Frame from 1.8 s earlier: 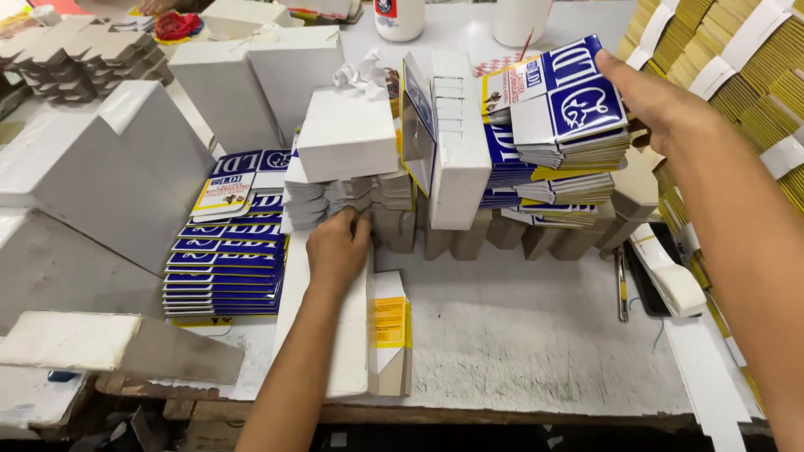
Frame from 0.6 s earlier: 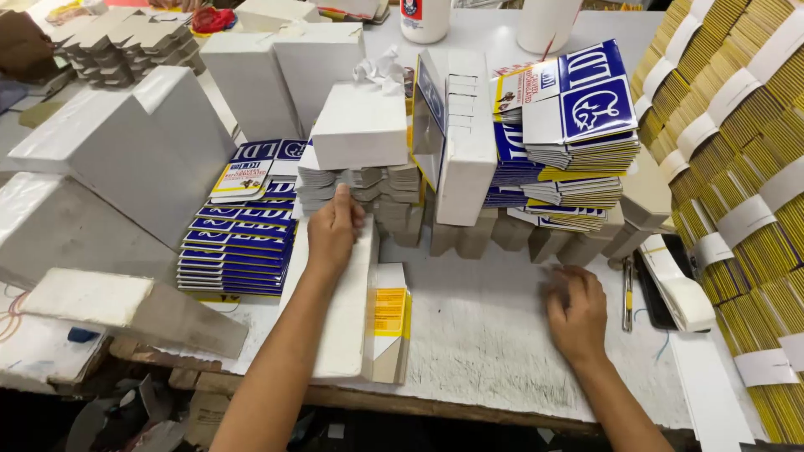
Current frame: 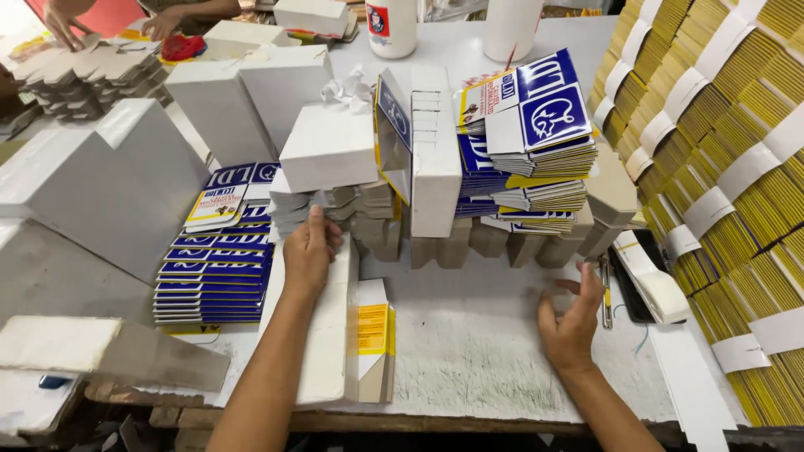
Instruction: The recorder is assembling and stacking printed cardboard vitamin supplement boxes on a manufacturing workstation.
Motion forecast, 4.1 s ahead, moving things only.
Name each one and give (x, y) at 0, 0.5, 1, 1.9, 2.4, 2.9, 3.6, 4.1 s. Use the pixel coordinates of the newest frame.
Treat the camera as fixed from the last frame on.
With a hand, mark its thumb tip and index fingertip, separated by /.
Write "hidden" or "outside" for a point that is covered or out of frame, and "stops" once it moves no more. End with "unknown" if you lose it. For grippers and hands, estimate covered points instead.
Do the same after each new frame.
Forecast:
left hand: (316, 207)/(339, 235) (313, 207)/(337, 234) (315, 207)/(337, 233) (318, 207)/(338, 231) (318, 208)/(337, 233) (345, 215)/(342, 234) (188, 221)/(198, 218) (179, 194)/(187, 197)
right hand: (547, 295)/(583, 262) (546, 297)/(566, 266) (536, 295)/(556, 264) (542, 291)/(584, 257) (539, 290)/(578, 257) (536, 292)/(567, 257) (532, 292)/(563, 257) (531, 283)/(564, 249)

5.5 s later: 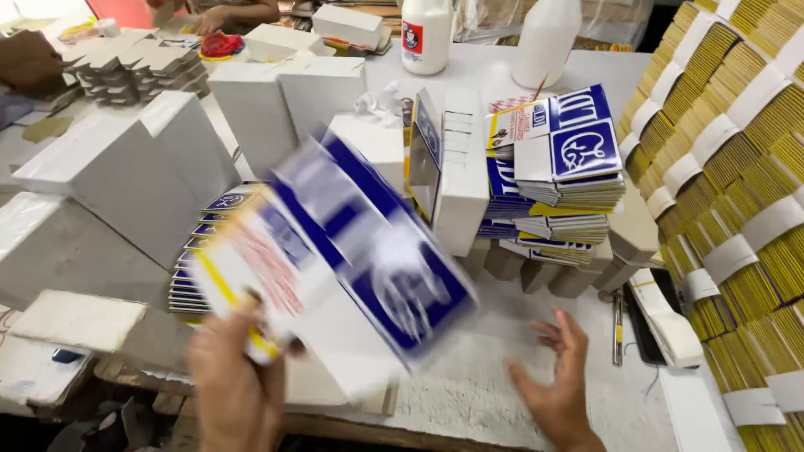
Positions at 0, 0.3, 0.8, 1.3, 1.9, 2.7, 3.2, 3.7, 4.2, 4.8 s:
bundle of flat blue-and-yellow LDI cartons: (333, 264) (493, 400) (529, 363) (526, 358) (515, 356) (500, 356) (515, 348) (514, 341) (516, 342) (517, 335)
bundle of flat blue-and-yellow LDI cartons: (220, 211) (220, 211) (220, 211) (220, 211) (220, 211) (220, 211) (220, 211) (256, 193) stops
left hand: (245, 309)/(261, 312) (418, 386)/(434, 395) (541, 375)/(522, 332) (531, 380)/(527, 330) (519, 374)/(510, 334) (481, 338)/(479, 309) (242, 181)/(244, 171) (286, 225)/(279, 204) (277, 241)/(272, 202) (264, 272)/(265, 210)
right hand: (512, 353)/(562, 306) outside/(596, 427) (519, 406)/(540, 351) (549, 344)/(533, 317) (540, 347)/(518, 322) (521, 451)/(503, 366) (501, 375)/(506, 369) (500, 372)/(505, 362) (503, 373)/(511, 360) (502, 368)/(509, 355)

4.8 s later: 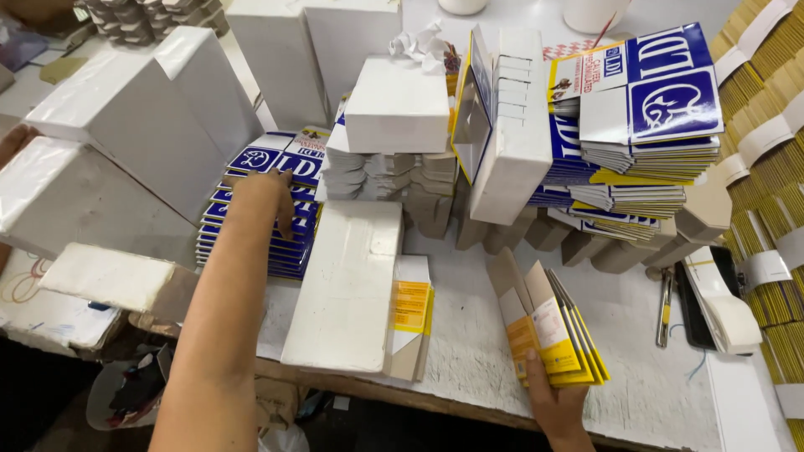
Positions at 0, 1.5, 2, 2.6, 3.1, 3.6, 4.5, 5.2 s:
bundle of flat blue-and-yellow LDI cartons: (549, 324) (552, 319) (555, 323) (675, 438) (609, 402) (589, 369) (554, 373) (605, 414)
bundle of flat blue-and-yellow LDI cartons: (281, 161) (260, 153) (272, 117) (560, 346) (561, 348) hidden hidden hidden
left hand: (286, 241)/(287, 174) (296, 175)/(292, 169) (244, 129)/(239, 127) (463, 370)/(475, 340) (495, 356)/(522, 341) (576, 410)/(544, 318) (529, 421)/(497, 334) (606, 433)/(580, 371)
right hand: (531, 358)/(539, 345) (535, 348)/(542, 334) (540, 352)/(541, 339) (549, 400)/(565, 380) outside/(595, 406) (573, 396)/(585, 366) (641, 398)/(613, 374) (614, 391)/(581, 349)

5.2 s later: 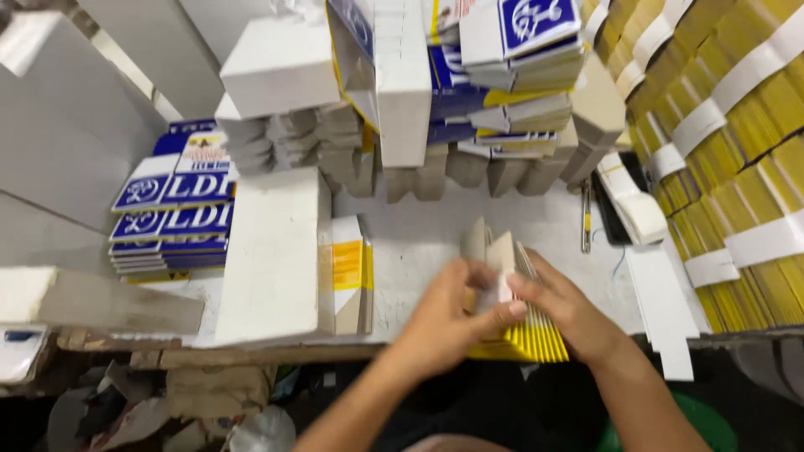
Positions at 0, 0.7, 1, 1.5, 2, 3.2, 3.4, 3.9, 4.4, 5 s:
bundle of flat blue-and-yellow LDI cartons: (515, 301) (503, 298) (505, 291) (504, 291) (508, 292) (461, 312) (463, 297) (514, 2) (490, 31) (493, 28)
left hand: (512, 314)/(492, 271) (488, 309)/(462, 262) (491, 309)/(469, 259) (504, 319)/(479, 276) (513, 320)/(501, 272) (459, 330)/(432, 287) (455, 323)/(443, 285) outside (460, 60)/(453, 34) (458, 58)/(449, 25)
right hand: (518, 279)/(494, 254) (516, 266)/(496, 237) (522, 259)/(496, 235) (517, 259)/(492, 234) (521, 254)/(492, 236) (510, 313)/(507, 262) (517, 313)/(515, 285) (575, 9)/(589, 9) (544, 35)/(533, 66) (590, 18)/(525, 49)

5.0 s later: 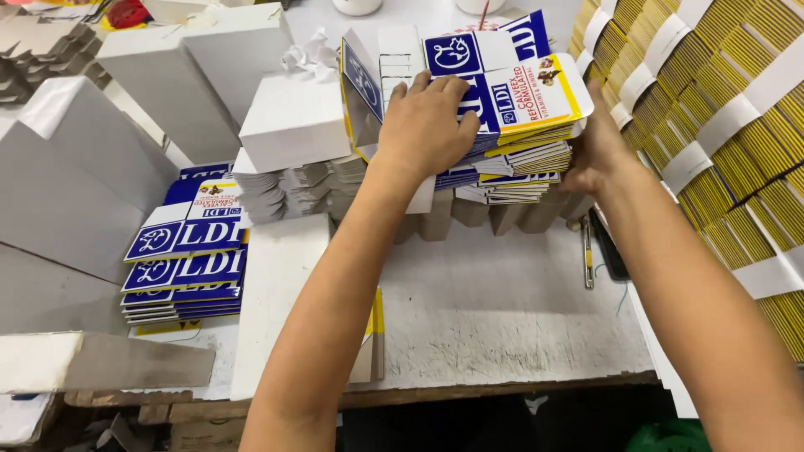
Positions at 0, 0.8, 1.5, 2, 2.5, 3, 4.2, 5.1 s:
bundle of flat blue-and-yellow LDI cartons: (502, 88) (504, 87) (502, 85) (507, 87) (519, 70) (535, 67) (126, 124) (188, 278)
tall stack of flattened LDI cartons: (518, 148) (518, 148) (518, 148) (518, 148) (518, 148) (539, 146) (497, 120) (489, 117)
left hand: (469, 116)/(459, 84) (469, 110)/(459, 81) (466, 110)/(457, 80) (504, 134)/(470, 71) (477, 127)/(468, 103) (501, 119)/(484, 107) (135, 192)/(94, 177) (221, 251)/(167, 170)
right hand: (595, 79)/(531, 103) (538, 192)/(545, 125) (525, 170)/(549, 131) (539, 143)/(546, 128) (625, 75)/(532, 116) (608, 55)/(548, 93) (528, 121)/(522, 117) (523, 125)/(519, 120)

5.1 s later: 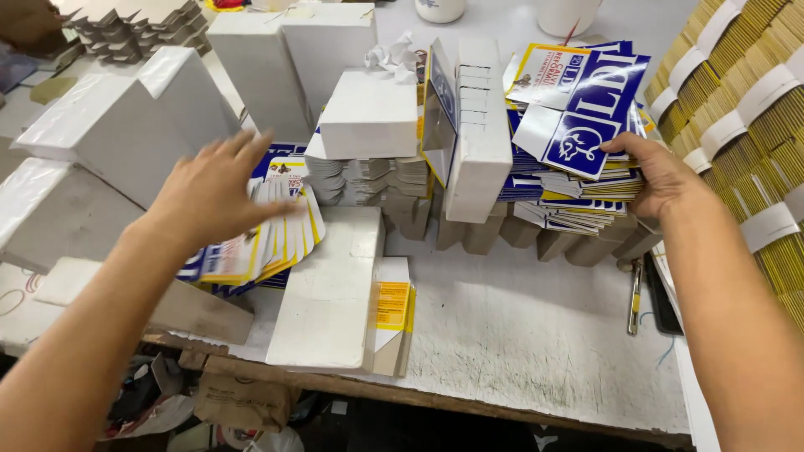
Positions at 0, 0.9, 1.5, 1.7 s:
tall stack of flattened LDI cartons: (578, 129) (640, 182) (643, 183) (646, 190)
left hand: (296, 212)/(264, 131) (633, 162)/(536, 119) (639, 164)/(543, 132) (597, 157)/(547, 130)
right hand: (603, 144)/(597, 139) (691, 203)/(665, 201) (721, 163)/(657, 176) (666, 221)/(650, 210)

